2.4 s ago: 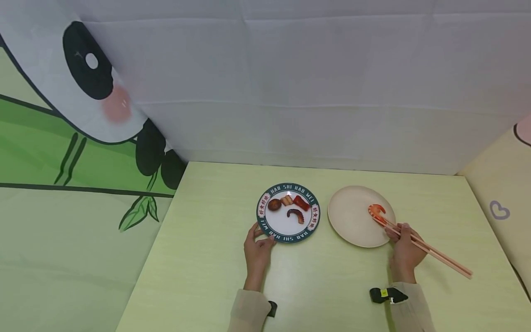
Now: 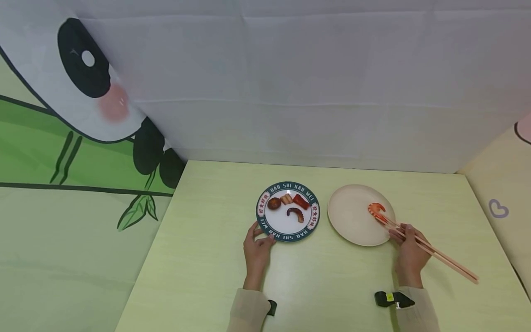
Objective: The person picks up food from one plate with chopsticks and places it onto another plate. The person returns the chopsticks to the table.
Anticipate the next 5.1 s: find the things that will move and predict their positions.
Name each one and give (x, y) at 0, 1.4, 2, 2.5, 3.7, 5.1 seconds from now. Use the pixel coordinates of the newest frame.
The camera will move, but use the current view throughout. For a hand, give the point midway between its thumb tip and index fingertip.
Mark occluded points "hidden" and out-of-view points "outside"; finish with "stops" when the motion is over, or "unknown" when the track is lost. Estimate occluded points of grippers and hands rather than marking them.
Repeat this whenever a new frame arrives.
pair of wooden chopsticks: (426, 248) (422, 245) (412, 243) (403, 243) (388, 242) (370, 242)
right hand: (396, 221) (389, 217) (378, 217) (369, 217) (355, 220) (339, 219)

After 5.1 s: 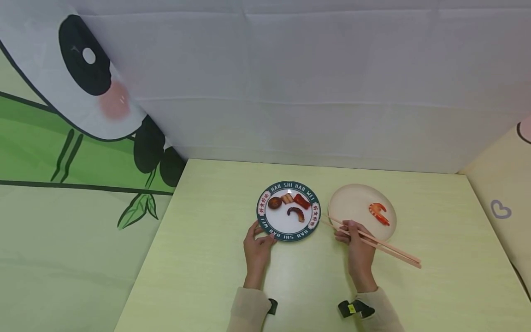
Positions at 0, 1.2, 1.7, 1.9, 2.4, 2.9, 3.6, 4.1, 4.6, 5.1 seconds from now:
pair of wooden chopsticks: (371, 242) (363, 240) (360, 238) (358, 238) (355, 238) (353, 237) (348, 235) (344, 232) (341, 231) (339, 230)
right hand: (339, 219) (330, 219) (327, 219) (325, 218) (323, 218) (321, 217) (319, 215) (316, 214) (313, 214) (311, 213)

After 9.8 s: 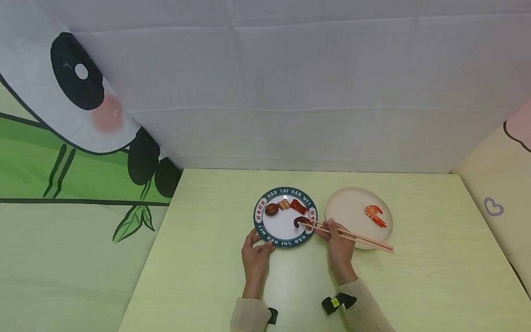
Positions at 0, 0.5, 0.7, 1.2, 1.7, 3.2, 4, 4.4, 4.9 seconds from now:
pair of wooden chopsticks: (346, 236) (350, 237) (353, 237) (357, 239) (361, 240) (376, 242) (381, 242) (383, 242) (386, 242)
curved brown octopus tentacle: (301, 219) (304, 219) (306, 218) (309, 218) (314, 218) (327, 215) (332, 214) (335, 214) (338, 213)
right hand: (320, 219) (325, 219) (326, 219) (330, 220) (334, 219) (348, 219) (353, 219) (355, 218) (358, 218)

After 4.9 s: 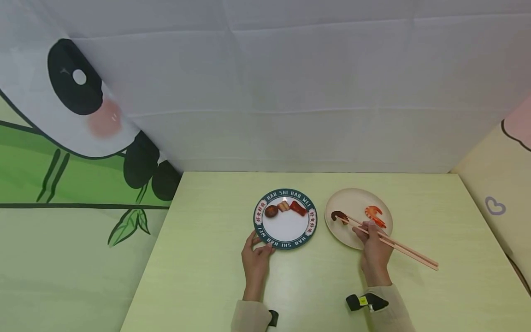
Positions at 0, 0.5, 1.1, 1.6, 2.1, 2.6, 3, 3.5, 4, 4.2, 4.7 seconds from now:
pair of wooden chopsticks: (387, 243) (389, 242) (393, 240) (394, 239) (396, 239) (397, 237) (398, 236) stops
curved brown octopus tentacle: (339, 214) (341, 213) (345, 211) (347, 210) (349, 209) (350, 208) (351, 207) (353, 204) stops
right hand: (359, 219) (360, 218) (364, 216) (367, 215) (368, 214) (368, 213) (370, 212) (371, 211) stops

